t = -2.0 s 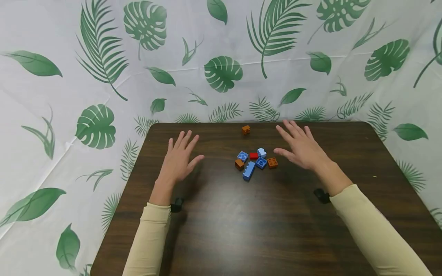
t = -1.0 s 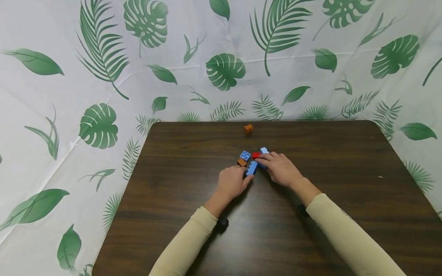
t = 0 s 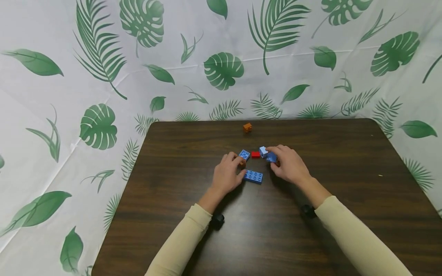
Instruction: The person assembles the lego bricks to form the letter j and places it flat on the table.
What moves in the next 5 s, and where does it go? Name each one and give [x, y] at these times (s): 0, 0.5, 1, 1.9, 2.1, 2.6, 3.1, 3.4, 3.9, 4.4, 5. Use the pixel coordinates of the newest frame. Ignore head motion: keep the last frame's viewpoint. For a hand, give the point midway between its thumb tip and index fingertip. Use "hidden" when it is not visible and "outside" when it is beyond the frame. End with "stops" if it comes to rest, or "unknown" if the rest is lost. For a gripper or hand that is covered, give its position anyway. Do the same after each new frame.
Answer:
square blue lego brick: [271, 158] [272, 161] [269, 163] [262, 170] stops
left hand: [248, 168] [252, 173] [251, 171] [245, 163] [244, 164] [239, 162] [244, 169] [247, 170] [248, 171] stops
right hand: [271, 158] [273, 163] [269, 167] [262, 172] stops

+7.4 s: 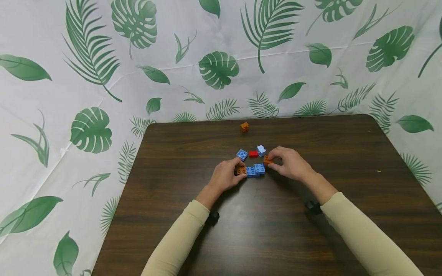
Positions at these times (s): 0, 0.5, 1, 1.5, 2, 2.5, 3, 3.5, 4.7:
square orange lego brick: [268, 160] [261, 163] stops
right hand: [271, 163] [264, 166] [263, 169] [263, 169] [263, 170] [262, 170] [263, 170] [261, 168] [263, 148]

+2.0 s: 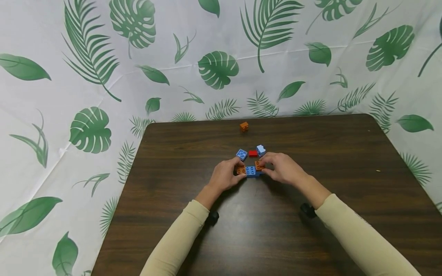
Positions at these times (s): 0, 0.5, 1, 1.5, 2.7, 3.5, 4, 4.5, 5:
pale blue lego brick: [261, 150] [261, 150] [261, 150] [261, 150] [261, 150] [264, 150] [270, 148] [265, 147] [261, 158]
right hand: [262, 169] [262, 170] [262, 170] [260, 168] [263, 148] [266, 149] [271, 147] [266, 148] [262, 158]

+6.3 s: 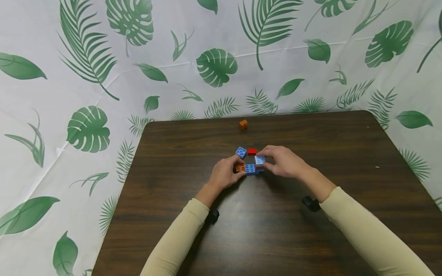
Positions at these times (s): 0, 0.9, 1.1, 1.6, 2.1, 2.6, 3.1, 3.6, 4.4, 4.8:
right hand: [261, 161] [260, 162] [261, 161] [261, 161] [259, 160] [253, 144] [248, 137] [242, 133] [241, 132] [246, 137]

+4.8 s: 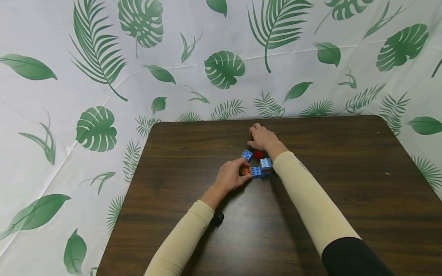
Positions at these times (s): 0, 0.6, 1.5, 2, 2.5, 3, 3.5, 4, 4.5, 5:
square orange lego brick: [253, 131] [255, 138] [266, 139] [270, 142] [269, 151] [268, 155] [267, 160] stops
right hand: [252, 140] [257, 142] [265, 140] [269, 141] [269, 152] [268, 155] [268, 160] stops

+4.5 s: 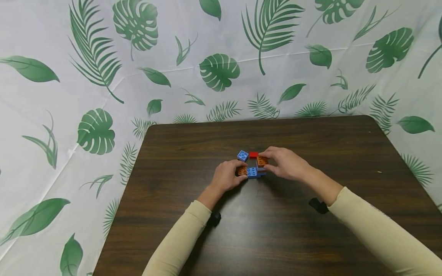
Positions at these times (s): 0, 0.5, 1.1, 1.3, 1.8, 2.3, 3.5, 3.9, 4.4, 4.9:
right hand: [263, 162] [264, 162] [264, 162] [263, 163] [264, 162] [263, 163] [252, 160] [249, 151] [244, 150] [240, 157]

